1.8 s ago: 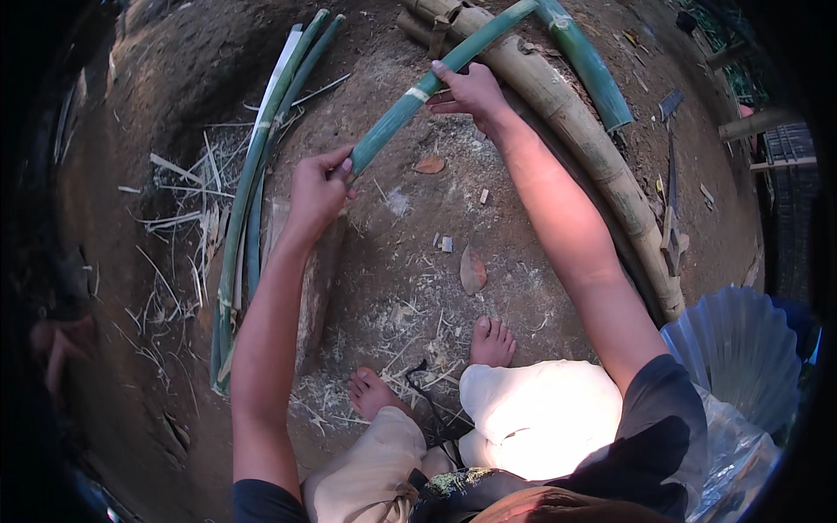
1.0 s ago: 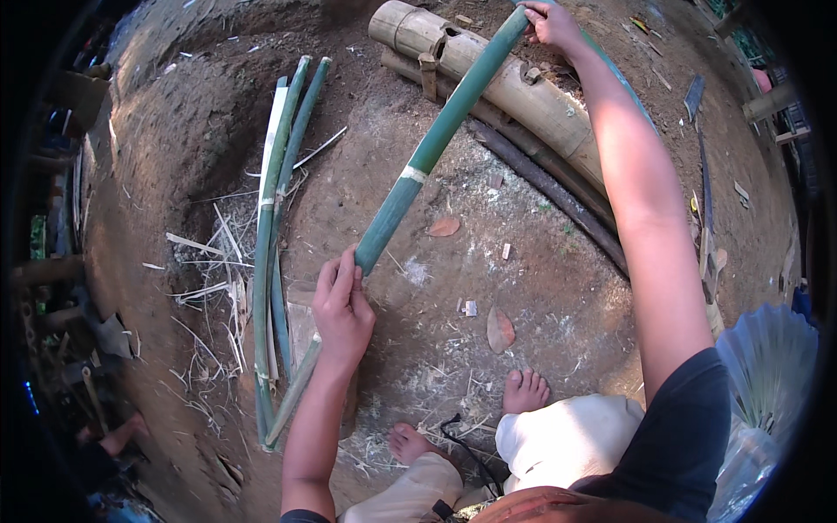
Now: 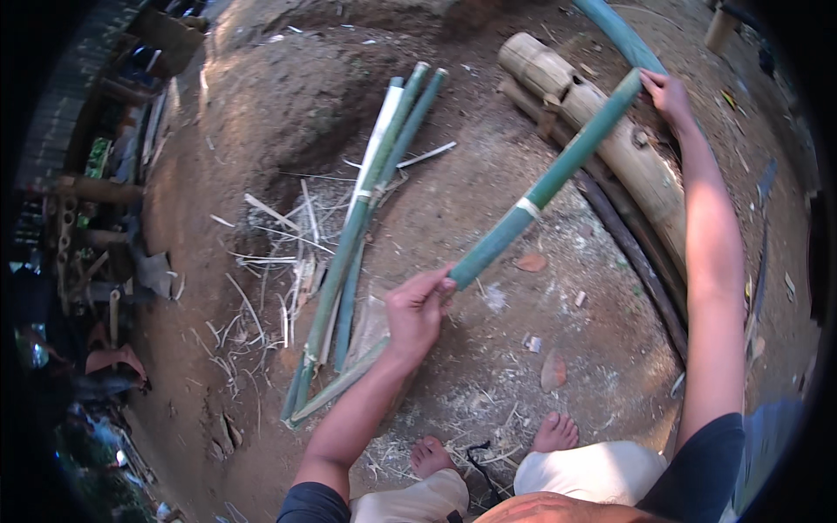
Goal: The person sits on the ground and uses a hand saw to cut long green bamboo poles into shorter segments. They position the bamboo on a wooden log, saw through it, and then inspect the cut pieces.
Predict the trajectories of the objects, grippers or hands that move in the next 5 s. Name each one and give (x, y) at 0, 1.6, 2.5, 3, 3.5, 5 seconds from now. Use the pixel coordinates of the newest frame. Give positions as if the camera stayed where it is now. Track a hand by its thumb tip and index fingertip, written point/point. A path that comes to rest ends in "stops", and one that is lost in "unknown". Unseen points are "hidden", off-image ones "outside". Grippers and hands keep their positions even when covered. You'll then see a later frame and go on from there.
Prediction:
short green bamboo segment: (541, 194) (516, 186) (533, 185) (536, 178) (535, 176) (534, 171)
long split bamboo strip: (421, 314) hidden (437, 281) (440, 271) (441, 269) (443, 262)
hand saw with wooden handle: (757, 294) (757, 294) (774, 314) (583, 409) (576, 401) (541, 351)
left hand: (450, 284)/(454, 265) (446, 274)/(448, 275) (447, 261)/(450, 265) (457, 256)/(446, 251) (456, 253)/(451, 243) (449, 246)/(452, 229)
right hand: (638, 72)/(634, 68) (649, 91)/(657, 86) (756, 367)/(761, 364) (612, 477)/(622, 468) (601, 454)/(606, 444) (577, 406)/(576, 405)

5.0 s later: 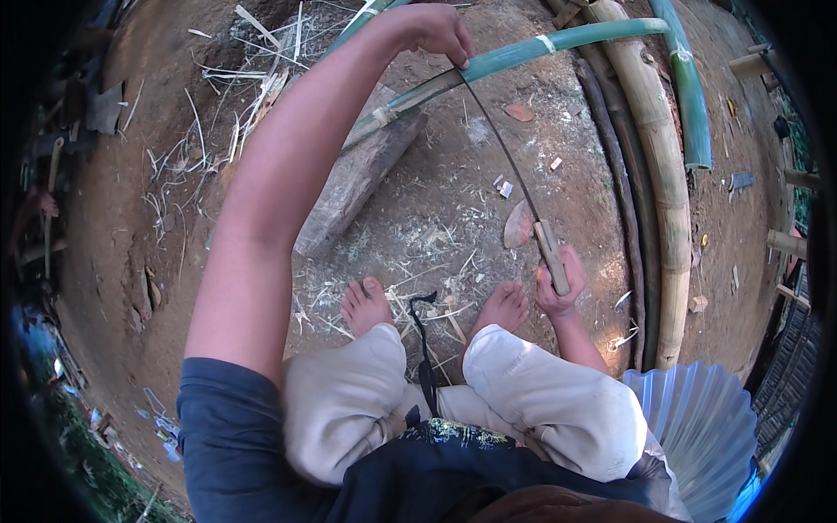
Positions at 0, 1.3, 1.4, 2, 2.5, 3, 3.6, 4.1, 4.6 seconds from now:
short green bamboo segment: (557, 41) (560, 52) (557, 53) (557, 84) stops
hand saw with wooden handle: (524, 192) (504, 193) (493, 187) (497, 199) (505, 177) (503, 155) (517, 182) (503, 156) (515, 172)
left hand: (460, 65)/(464, 56) (451, 80)/(447, 95) (448, 81)/(443, 96) (444, 83)/(438, 99) (453, 89)/(438, 96) (462, 88)/(444, 93) (467, 84)/(449, 90) (458, 83)/(443, 91) (458, 76)/(439, 85)
right hand: (547, 266)/(547, 263) (529, 277)/(537, 278) (522, 276)/(531, 277) (533, 277)/(538, 277) (536, 258)/(538, 257) (531, 242)/(535, 241) (538, 267)/(540, 262) (528, 232)/(531, 229) (531, 245)/(536, 242)

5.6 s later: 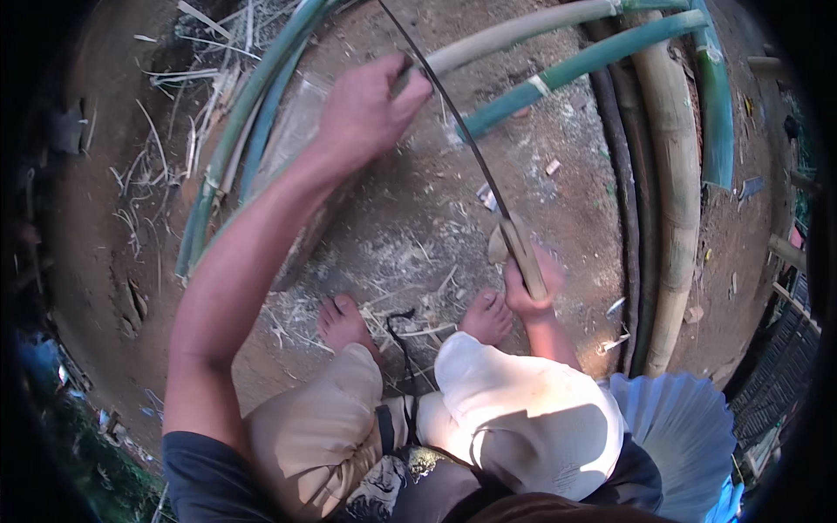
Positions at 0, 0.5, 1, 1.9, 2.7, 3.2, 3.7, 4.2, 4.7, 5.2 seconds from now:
long split bamboo strip: (418, 71) (406, 66) (324, 88) (338, 86) (323, 102) (330, 89) (330, 92) (325, 99) (329, 87) (333, 88)
hand saw with wooden handle: (484, 167) (470, 160) (418, 164) (434, 133) (410, 144) (442, 150) (447, 171) (441, 166) (441, 157) (430, 129)
left hand: (432, 80)/(407, 93) (416, 67)/(393, 84) (325, 91)/(306, 93) (320, 90)/(303, 77) (291, 109)/(295, 121) (315, 94)/(293, 104) (324, 95)/(285, 106) (319, 99)/(287, 119) (328, 92)/(293, 115) (337, 94)/(300, 111)
right hand: (508, 263)/(512, 259) (500, 251)/(502, 251) (467, 239)/(474, 242) (504, 228)/(505, 229) (478, 215)/(479, 213) (504, 232)/(503, 228) (504, 249)/(507, 245) (516, 250)/(510, 246) (514, 242)/(513, 239) (508, 213)/(507, 215)

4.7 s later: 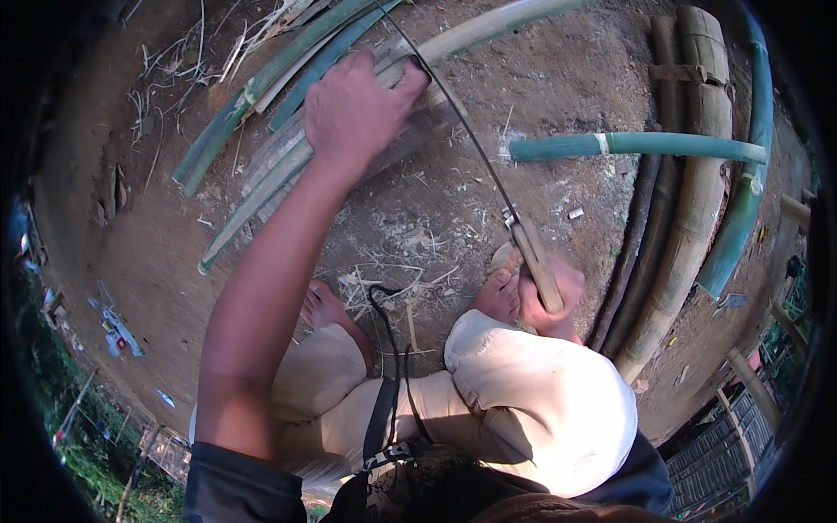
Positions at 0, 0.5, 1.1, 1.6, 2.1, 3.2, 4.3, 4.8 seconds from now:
long split bamboo strip: (416, 58) (419, 60) (417, 63) (407, 55) (408, 69) (412, 80) (412, 71) (406, 61)
hand saw with wooden handle: (490, 170) (490, 140) (499, 181) (486, 169) (501, 189) (483, 181) (488, 166) (458, 127)
left hand: (416, 64)/(365, 67) (422, 69)/(373, 66) (421, 67)/(370, 53) (414, 66)/(364, 57) (420, 77)/(370, 43) (372, 72)/(367, 76) (366, 63)/(365, 67) (361, 53)/(359, 63)
right hand: (524, 271)/(525, 269) (528, 244)/(527, 246) (528, 283)/(530, 282) (521, 259)/(524, 253) (536, 289)/(539, 288) (537, 302)/(545, 297) (545, 283)/(554, 282) (510, 237)/(522, 242)

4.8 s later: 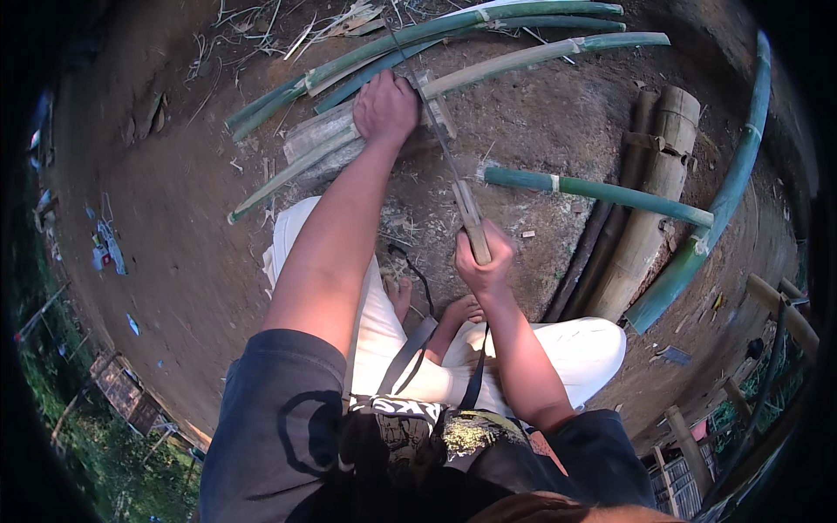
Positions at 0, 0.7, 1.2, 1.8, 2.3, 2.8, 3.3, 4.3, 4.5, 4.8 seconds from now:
long split bamboo strip: (425, 92) (423, 111) (417, 109) (417, 112) (420, 109) stops
hand saw with wooden handle: (445, 149) (436, 137) (429, 141) (448, 189) (458, 186) (441, 149) (455, 197) (454, 200) (445, 147) (446, 160)
left hand: (395, 78)/(392, 83) (385, 91)/(385, 91) (379, 91)/(380, 96) (378, 96)/(380, 99) (384, 89)/(383, 93) stops
right hand: (462, 231)/(470, 237) (452, 218)/(461, 223) (442, 217)/(448, 217) (463, 261)/(464, 263) (470, 251)/(468, 245) (451, 213)/(450, 209) (462, 263)/(460, 259) (458, 261)/(453, 254) (459, 224)/(455, 219) (453, 225)/(450, 221)

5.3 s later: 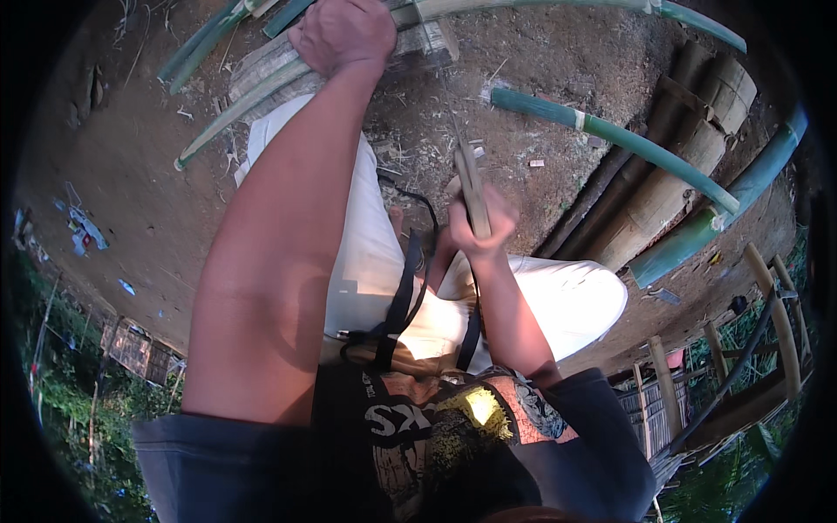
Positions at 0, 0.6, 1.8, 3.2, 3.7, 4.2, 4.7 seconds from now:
long split bamboo strip: (408, 14) (405, 1) outside outside stops
hand saw with wooden handle: (452, 112) (457, 123) (483, 95) (458, 76) (475, 142) (462, 81) (480, 153)
right hand: (463, 196)/(463, 194) (471, 224)/(480, 230) (491, 220)/(496, 224) (464, 184)/(470, 183) (478, 246)/(482, 247) (468, 195)/(466, 185) (476, 235)/(478, 228)

